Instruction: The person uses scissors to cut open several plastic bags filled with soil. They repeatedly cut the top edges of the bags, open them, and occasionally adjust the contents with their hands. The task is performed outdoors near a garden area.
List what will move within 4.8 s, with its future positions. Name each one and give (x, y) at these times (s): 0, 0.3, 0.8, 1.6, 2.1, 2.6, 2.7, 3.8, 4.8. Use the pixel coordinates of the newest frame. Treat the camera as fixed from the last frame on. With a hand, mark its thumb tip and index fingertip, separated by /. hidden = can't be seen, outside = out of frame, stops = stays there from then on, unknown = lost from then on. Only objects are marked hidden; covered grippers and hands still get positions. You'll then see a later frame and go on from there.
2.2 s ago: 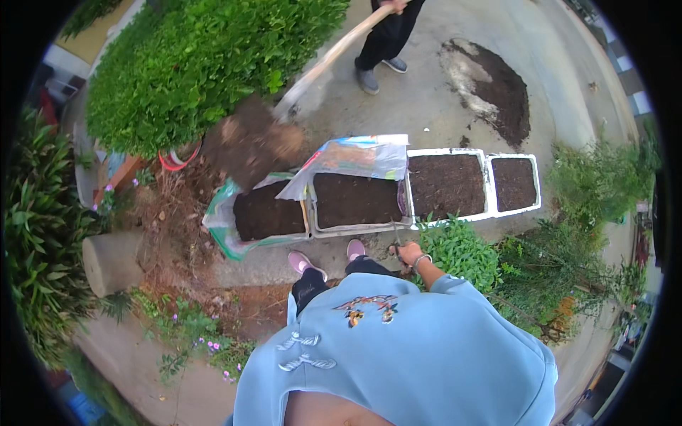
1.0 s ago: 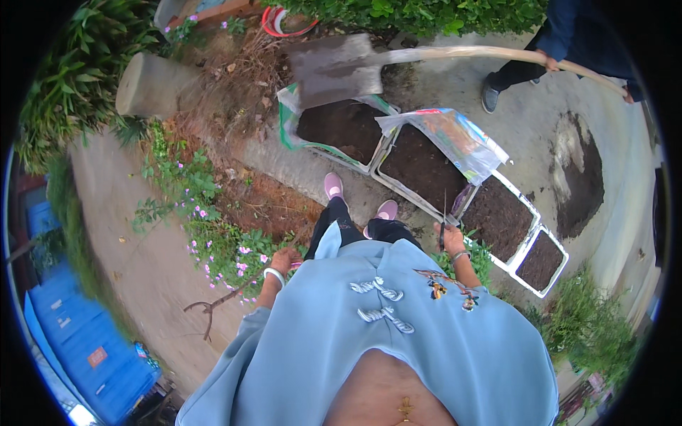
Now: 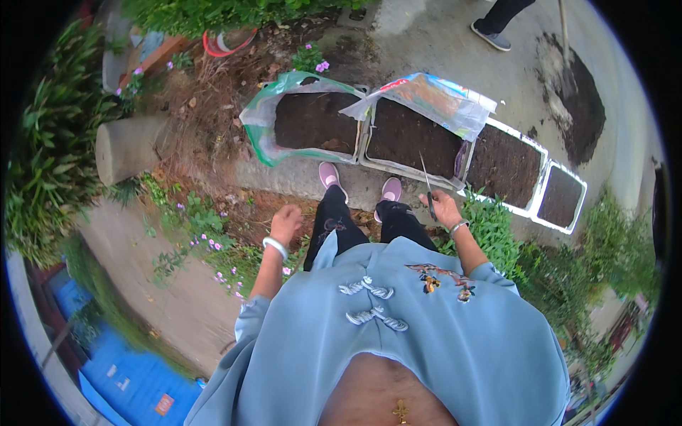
black-handled scissors: (428, 190) (402, 183) (402, 195) (419, 211) (425, 193) (425, 220) (421, 223) (417, 229) (388, 200)
left hand: (298, 211)/(299, 210) (343, 126)/(330, 104) (372, 102)/(364, 91) (414, 144)/(404, 138) (411, 143)/(398, 132) (400, 149)/(392, 138) (403, 151)/(396, 141) (284, 224)/(286, 226) (294, 179)/(297, 178)
right hand: (421, 197)/(431, 199) (394, 185)/(394, 195) (396, 192)/(390, 201) (413, 211)/(410, 220) (416, 199)/(415, 204) (417, 220)/(418, 227) (419, 221)/(421, 228) (408, 228)/(413, 234) (380, 208)/(388, 210)

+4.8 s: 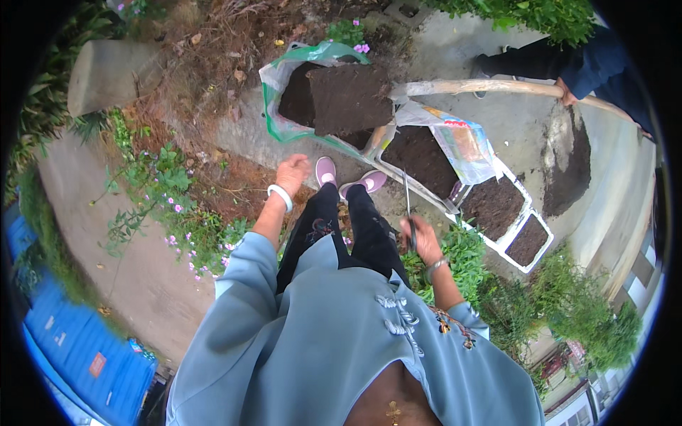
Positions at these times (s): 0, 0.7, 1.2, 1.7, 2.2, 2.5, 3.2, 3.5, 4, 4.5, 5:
black-handled scissors: (409, 216) (367, 132) (366, 138) (299, 184) (299, 183) (320, 182) (361, 149) (344, 133) (338, 100) (338, 105) (318, 98)
left hand: (306, 161)/(308, 159) (291, 205)/(293, 205) (292, 207)/(295, 208) (293, 214)/(296, 214) (294, 214)/(296, 216) (291, 215)/(293, 216) (292, 172)/(293, 168) (296, 167)/(297, 163) (307, 186)/(309, 180) stops
right hand: (402, 223)/(403, 225) (364, 132)/(364, 145) (362, 144)/(364, 152) (291, 194)/(311, 192) (295, 194)/(314, 195) (315, 194)/(334, 193) (356, 154)/(366, 168) (346, 134)/(353, 153) (333, 92)/(337, 107) (340, 89)/(336, 104) (312, 95)/(320, 108)

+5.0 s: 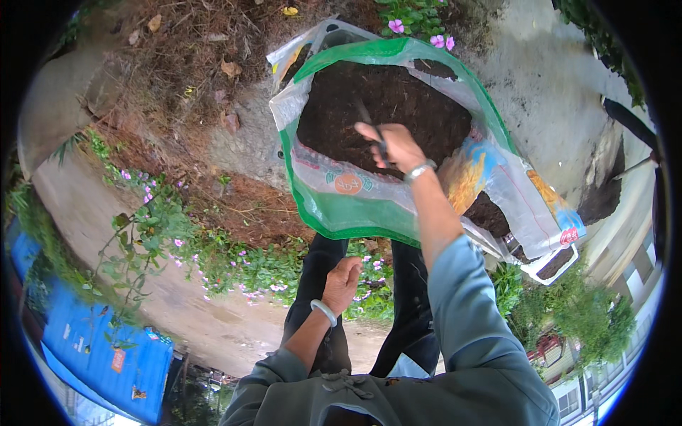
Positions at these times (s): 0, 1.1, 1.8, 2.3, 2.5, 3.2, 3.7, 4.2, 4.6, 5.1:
black-handled scissors: (372, 128) (413, 177) (418, 183) (367, 119) (366, 100) (362, 137) (282, 209) (242, 154) (256, 147) (263, 149)
green-edged plastic sack: (384, 133) (384, 133) (384, 133) (384, 133) (384, 133) (384, 133) (384, 133) (389, 147) (399, 144) (407, 156)
left hand: (358, 266)/(360, 261) (358, 265)/(359, 258) (358, 265)/(358, 260) (358, 265)/(357, 260) (361, 264)/(361, 258) (310, 220)/(310, 210) (290, 212)/(299, 191) (245, 156)/(247, 143) (258, 148)/(258, 139) (269, 151)/(272, 140)
right hand: (362, 125)/(372, 144) (400, 168)/(418, 186) (399, 172)/(417, 191) (350, 109)/(364, 127) (351, 81)/(363, 99) (355, 135)/(363, 155) (301, 253)/(310, 207) (260, 185)/(262, 162) (334, 133)/(334, 130) (347, 80)/(360, 76)

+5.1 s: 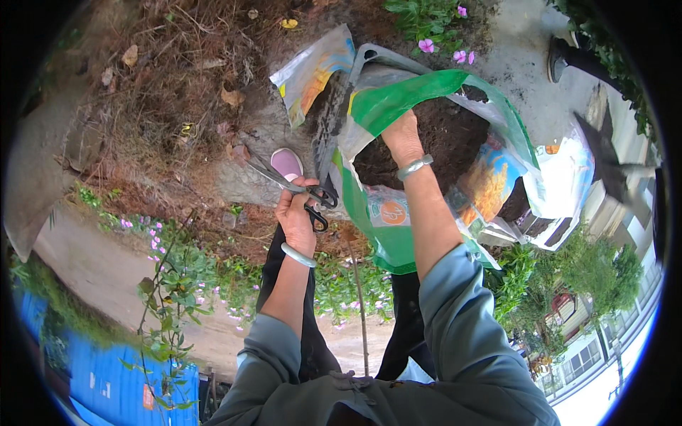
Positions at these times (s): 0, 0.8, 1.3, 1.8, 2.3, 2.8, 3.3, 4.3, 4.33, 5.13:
black-handled scissors: (297, 192) (297, 188) (304, 184) (300, 180) (285, 179) (294, 180) (282, 182) (291, 185) stops
green-edged plastic sack: (426, 165) (427, 169) (431, 162) (427, 159) (423, 153) (422, 166) (402, 167) (414, 158) stops
left hand: (305, 193)/(304, 180) (304, 193)/(303, 178) (308, 187)/(309, 174) (307, 185)/(309, 172) (293, 183)/(295, 169) (299, 184)/(300, 170) (282, 180)/(290, 182) (295, 190)/(296, 177) stops
right hand: (373, 107)/(382, 98) (379, 128)/(383, 115) (367, 96)/(363, 90) (365, 100)/(361, 90) (357, 150)/(362, 137) (324, 170)/(324, 166) (320, 171)/(319, 173) (362, 99)/(368, 81) (368, 101)/(376, 82) (395, 175)/(396, 140)

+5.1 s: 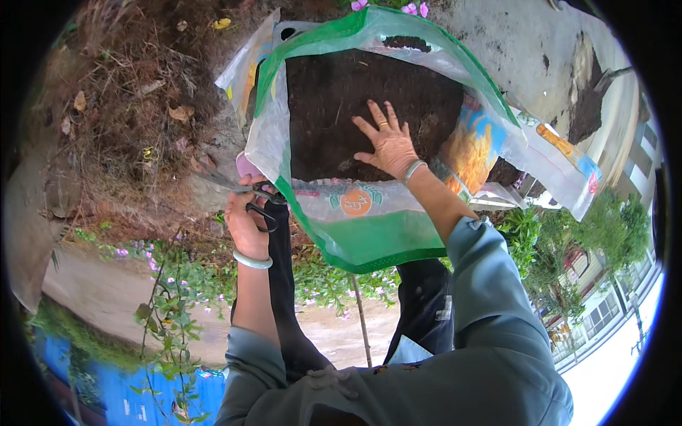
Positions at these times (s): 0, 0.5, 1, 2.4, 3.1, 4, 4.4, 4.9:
black-handled scissors: (245, 191) (247, 191) (250, 193) (245, 196) (250, 191) (260, 205) (220, 242) (251, 207)
left hand: (250, 194)/(249, 178) (251, 196)/(253, 178) (256, 197)/(258, 181) (250, 201)/(252, 184) (255, 199)/(256, 185) (254, 204)/(255, 188) (226, 245)/(228, 219) (302, 209)/(270, 217)
right hand: (363, 157)/(358, 119) (382, 134)/(418, 109) (367, 136)/(394, 88) (425, 166)/(420, 155) (429, 96)/(436, 91) (450, 63)/(449, 57) (406, 161)/(420, 135) (355, 185)/(362, 172)

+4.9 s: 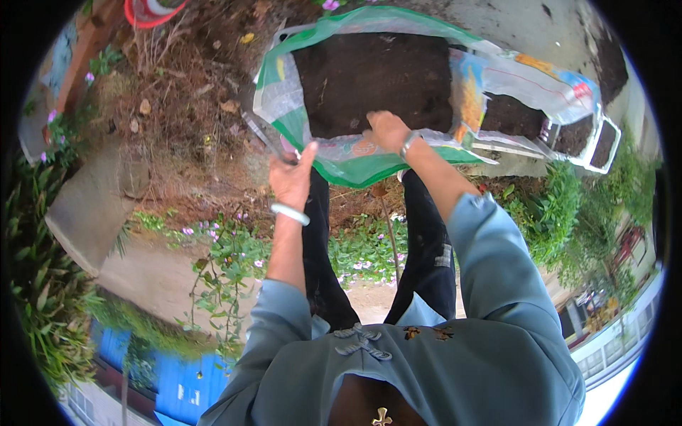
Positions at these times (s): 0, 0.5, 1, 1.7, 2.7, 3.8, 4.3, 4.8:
black-handled scissors: (277, 150) (303, 151) (289, 147) (283, 149) (282, 166) (296, 169) stops
left hand: (313, 148)/(294, 159) (316, 161)/(308, 155) (309, 162)/(302, 159) (302, 153)/(297, 147) (299, 161)/(299, 164) (298, 159)/(303, 163) (297, 158)/(303, 162) (294, 159)/(298, 159)
right hand: (365, 136)/(372, 127) (329, 136)/(335, 131) (349, 146)/(358, 137) (392, 188)/(402, 169) (392, 133)/(408, 113) (380, 79)/(400, 53) (317, 71)/(323, 48) (365, 138)/(358, 117)

